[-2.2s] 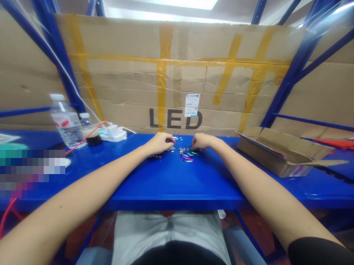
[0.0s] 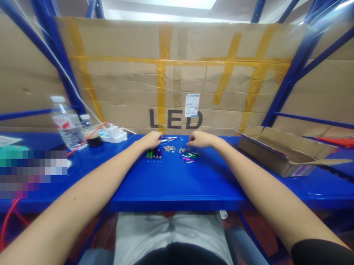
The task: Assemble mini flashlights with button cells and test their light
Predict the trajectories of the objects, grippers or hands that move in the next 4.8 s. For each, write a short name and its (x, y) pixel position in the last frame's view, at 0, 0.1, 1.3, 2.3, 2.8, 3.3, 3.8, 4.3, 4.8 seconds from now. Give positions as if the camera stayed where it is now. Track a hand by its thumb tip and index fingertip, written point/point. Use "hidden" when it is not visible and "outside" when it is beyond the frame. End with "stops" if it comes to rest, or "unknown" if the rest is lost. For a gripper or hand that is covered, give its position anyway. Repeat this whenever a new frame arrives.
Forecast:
silver mini flashlight body: (164, 140) (163, 141) (175, 137) (174, 137) (171, 136) (174, 134) (167, 130) (163, 136) (159, 140)
silver carabiner clip: (172, 139) (170, 140) (182, 137) hidden hidden hidden (187, 129) stops
silver flashlight end cap: (168, 139) (166, 140) (180, 136) (178, 136) (176, 133) (179, 133) (182, 129) stops
left hand: (161, 141)/(162, 140) (159, 142)/(159, 142) (177, 139)/(176, 139) (176, 137)/(174, 142) (176, 134)/(174, 140) (177, 136)/(176, 139) (169, 133)/(170, 134) unknown
right hand: (188, 145)/(192, 147) (188, 145)/(192, 146) (178, 139)/(179, 138) (181, 136)/(179, 138) (181, 132)/(177, 135) (182, 134)/(180, 137) (183, 129)/(184, 132) stops

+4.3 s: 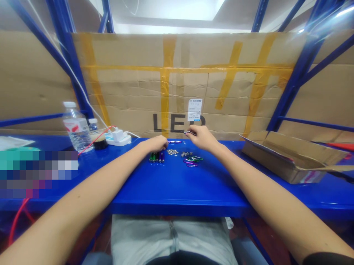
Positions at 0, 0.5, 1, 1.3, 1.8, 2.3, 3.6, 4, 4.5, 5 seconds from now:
silver mini flashlight body: (166, 139) (162, 144) (160, 138) (164, 145) (163, 142) (148, 155) (149, 157) stops
silver carabiner clip: (190, 132) (190, 133) (190, 133) (190, 135) (190, 135) (189, 137) (182, 134) (182, 136) (179, 136) hidden
silver flashlight end cap: (185, 132) (185, 133) (185, 133) (185, 135) (184, 136) (185, 138) (177, 135) (177, 136) (176, 135) hidden
right hand: (187, 133)/(188, 136) (186, 135)/(187, 137) (186, 135)/(187, 137) (186, 136)/(186, 138) (186, 137)/(186, 139) (186, 140)/(185, 142) (180, 135)/(183, 133) (181, 139)/(179, 142) (180, 140)/(178, 139) (180, 140)/(178, 139)

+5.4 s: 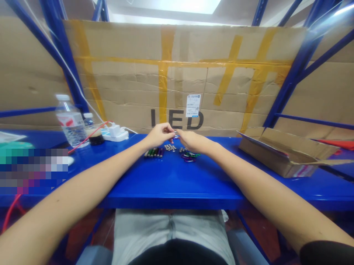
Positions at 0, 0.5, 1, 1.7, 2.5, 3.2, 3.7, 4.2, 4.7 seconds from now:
silver carabiner clip: hidden hidden (179, 134) (179, 135) (187, 128) (188, 148) (187, 155) stops
silver flashlight end cap: hidden hidden (175, 134) (176, 135) (181, 138) (181, 149) stops
left hand: (175, 134)/(173, 133) (176, 134)/(173, 134) (178, 136)/(174, 135) (178, 137)/(175, 137) (178, 140)/(183, 138) (178, 148)/(182, 150) (178, 148)/(182, 150) (179, 151)/(180, 151) (177, 153)/(178, 153)
right hand: (179, 138)/(175, 136) (178, 138)/(178, 140) (179, 135)/(177, 139) (177, 135)/(179, 139) (186, 127)/(187, 129) (188, 150)/(191, 149) (189, 154)/(191, 153) (187, 151)/(191, 150) (187, 149)/(192, 149)

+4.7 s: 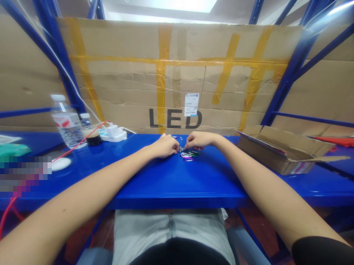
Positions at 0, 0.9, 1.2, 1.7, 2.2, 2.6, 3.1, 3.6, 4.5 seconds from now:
purple mini flashlight body: hidden (169, 136) (166, 137) (155, 139) (166, 131) (177, 131) (176, 134) (175, 135) (174, 132)
purple carabiner clip: hidden (175, 136) (174, 137) (164, 138) (173, 135) (183, 135) (182, 134) hidden hidden
purple flashlight end cap: hidden hidden (170, 137) (159, 139) (171, 131) (181, 131) (180, 134) (178, 131) (178, 129)
left hand: (176, 152)/(177, 153) (167, 137)/(174, 137) (162, 139)/(167, 137) (155, 140)/(153, 139) (163, 130)/(165, 133) (175, 131)/(176, 133) (176, 134)/(173, 139) (177, 132)/(175, 139) (178, 129)/(174, 135)
right hand: (186, 148)/(191, 149) (186, 145)/(190, 146) (187, 142)/(189, 145) (185, 142)/(188, 144) (178, 136)/(178, 133) (177, 133)/(183, 138) (181, 136)/(185, 140) (182, 130)/(178, 134) (182, 129)/(176, 130)

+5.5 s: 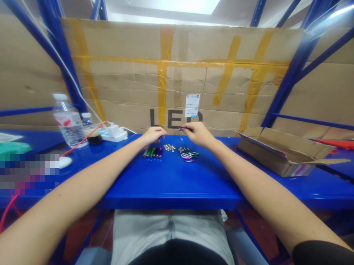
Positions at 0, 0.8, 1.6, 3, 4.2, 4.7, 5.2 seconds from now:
purple mini flashlight body: (162, 136) (161, 141) (159, 141) (142, 152) stops
purple carabiner clip: (184, 129) (185, 129) (185, 130) (185, 133) (179, 134) (180, 129) (177, 130)
purple flashlight end cap: (180, 129) (181, 130) (181, 130) (180, 134) (176, 134) (176, 129) (174, 129)
left hand: (166, 134)/(166, 135) (158, 143)/(163, 143) (155, 142)/(162, 143) (144, 149)/(145, 149) (176, 138)/(176, 135) (174, 131)/(174, 128) (174, 131)/(173, 131)
right hand: (183, 129)/(180, 132) (183, 130)/(179, 133) (183, 131)/(179, 134) (182, 135)/(180, 138) (175, 137)/(180, 143) (178, 130)/(179, 128) (176, 135)/(173, 135)

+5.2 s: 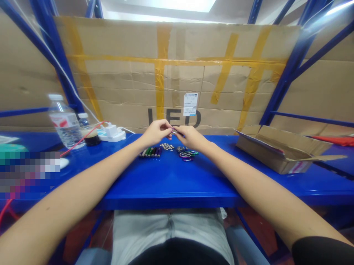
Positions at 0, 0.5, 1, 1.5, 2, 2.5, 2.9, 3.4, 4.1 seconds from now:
right hand: (175, 135)/(171, 134) (175, 133)/(172, 137) (176, 132)/(174, 138) (178, 135)/(175, 138) (178, 138)/(173, 136) (179, 138)/(173, 136) (179, 137)/(176, 140) (174, 136)/(177, 140) (175, 131)/(177, 128)

